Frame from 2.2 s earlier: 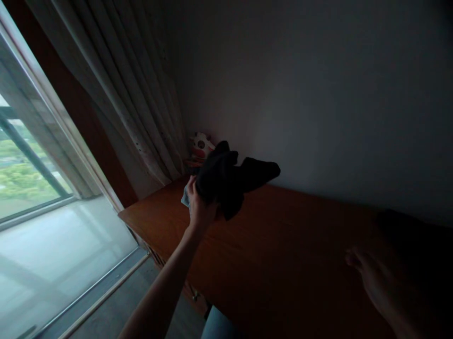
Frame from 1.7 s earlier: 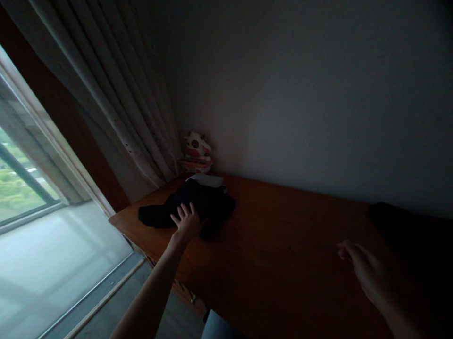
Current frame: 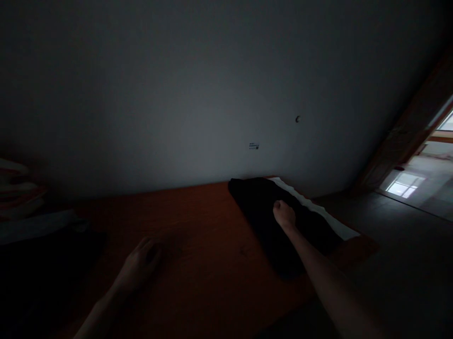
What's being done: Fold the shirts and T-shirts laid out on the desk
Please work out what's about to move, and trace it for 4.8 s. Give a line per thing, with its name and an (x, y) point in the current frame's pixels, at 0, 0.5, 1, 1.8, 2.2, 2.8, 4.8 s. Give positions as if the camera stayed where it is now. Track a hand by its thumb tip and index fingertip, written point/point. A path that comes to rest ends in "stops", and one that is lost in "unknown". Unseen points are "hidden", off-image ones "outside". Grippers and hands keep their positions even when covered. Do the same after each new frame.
plain black shirt: (285, 224) (230, 211) (206, 259) (168, 254) (31, 236) outside outside
black shirt with white trim: hidden (215, 224) (215, 224) (215, 224) (215, 224) (215, 224) (219, 240)
left hand: (163, 248)/(163, 249) (158, 242)/(154, 232) (175, 267)/(171, 231) (161, 266)/(156, 235) (5, 246)/outside (127, 247)/(137, 228) (170, 261)/(179, 237)
right hand: (277, 203)/(274, 206) (240, 145)/(235, 163) (207, 252)/(209, 228) (204, 220)/(204, 220) (202, 224)/(205, 224) (200, 222)/(201, 223) unknown

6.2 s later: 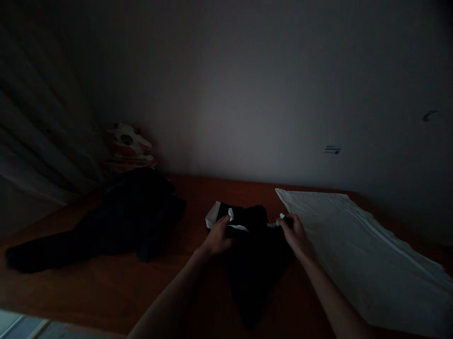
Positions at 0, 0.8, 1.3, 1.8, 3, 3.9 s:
black shirt with white trim: (251, 250) (196, 229) (149, 212) stops
white T-shirt with dark print: (361, 254) (361, 254) (361, 254) (361, 254) (341, 251) (277, 262)
right hand: (282, 218)/(287, 218) (276, 222)/(278, 221) (274, 222)/(276, 221) (275, 222)/(274, 219) (358, 229)/(354, 229) (269, 231)/(269, 234)

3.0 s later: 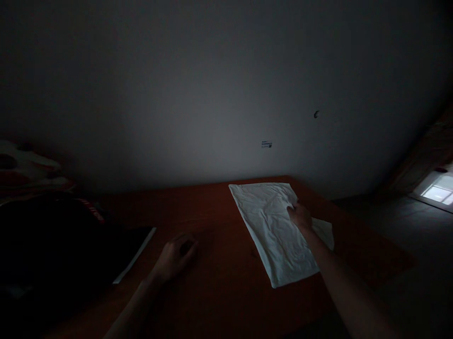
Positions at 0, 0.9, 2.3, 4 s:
white T-shirt with dark print: (277, 229) (208, 268) (190, 253) (188, 246)
left hand: (198, 243)/(196, 246) (181, 230)/(183, 231) (128, 220)/(139, 221) unknown
right hand: (287, 206)/(285, 207) (217, 233)/(219, 235) (252, 207)/(251, 208) (215, 238)/(217, 227)

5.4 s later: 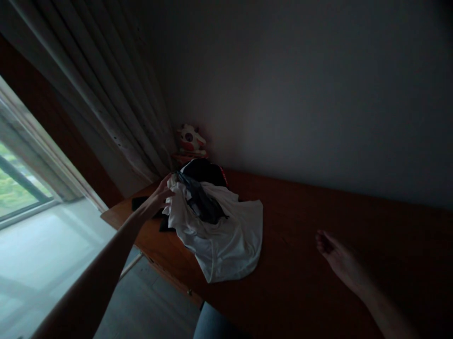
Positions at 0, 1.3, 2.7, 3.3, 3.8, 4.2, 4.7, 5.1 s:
white T-shirt with dark print: (214, 224) (203, 212) (196, 206) stops
left hand: (181, 196)/(176, 177) (209, 191)/(207, 179) (263, 210)/(266, 206) (266, 216)/(270, 213) (265, 219)/(270, 215) (267, 220)/(272, 216) (265, 218)/(270, 213) (264, 214)/(266, 208)
right hand: (324, 234)/(323, 233) (326, 231)/(322, 234) (325, 230)/(330, 238) (321, 231)/(332, 241) stops

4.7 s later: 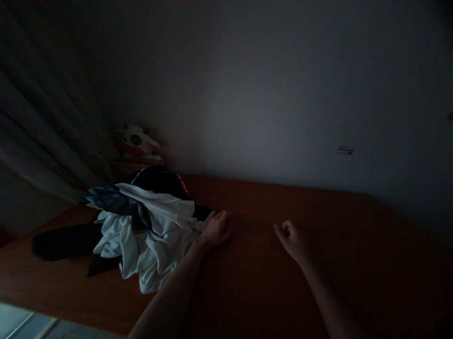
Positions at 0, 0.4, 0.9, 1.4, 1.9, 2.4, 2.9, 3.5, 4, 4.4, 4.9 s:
white T-shirt with dark print: (147, 228) (147, 228) (147, 228) (147, 228) (147, 228) (147, 228) (147, 228) (147, 228) (155, 229) (179, 206) (247, 239)
left hand: (229, 224)/(232, 218) (227, 221)/(229, 214) (228, 223)/(230, 217) (229, 226)/(233, 223) (224, 223)/(228, 219) (225, 226)/(230, 224) (225, 230)/(229, 230) (179, 207)/(178, 198) (121, 190)/(111, 192) (206, 158)/(201, 158) (252, 232)/(249, 219)
right hand: (274, 225)/(283, 232) (274, 228)/(282, 234) (274, 229)/(281, 235) (274, 229)/(279, 232) (274, 229)/(279, 227) (274, 228)/(277, 220) (264, 237)/(265, 224) (266, 235)/(270, 221) (268, 232)/(271, 221) (272, 231)/(276, 219) (286, 221)/(286, 220)

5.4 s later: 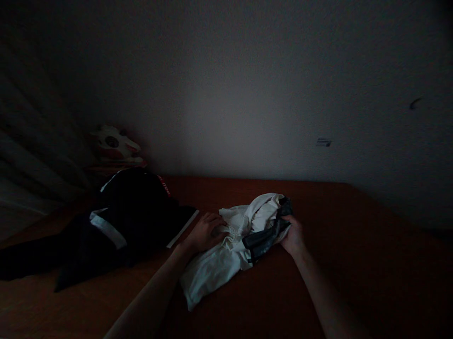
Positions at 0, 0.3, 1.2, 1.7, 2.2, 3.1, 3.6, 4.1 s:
white T-shirt with dark print: (239, 240) (237, 242) (233, 238) (229, 237) (249, 233) (252, 247) (243, 248) (243, 238)
left hand: (226, 234)/(227, 227) (222, 221)/(222, 222) (223, 218)/(215, 206) (215, 211)/(214, 215) (206, 204)/(207, 207) (229, 273)/(235, 228) (217, 213)/(218, 214) (201, 200)/(209, 204)
right hand: (278, 214)/(272, 212) (275, 212)/(276, 212) (271, 226)/(266, 214) (240, 255)/(239, 236) (270, 217)/(271, 210) unknown

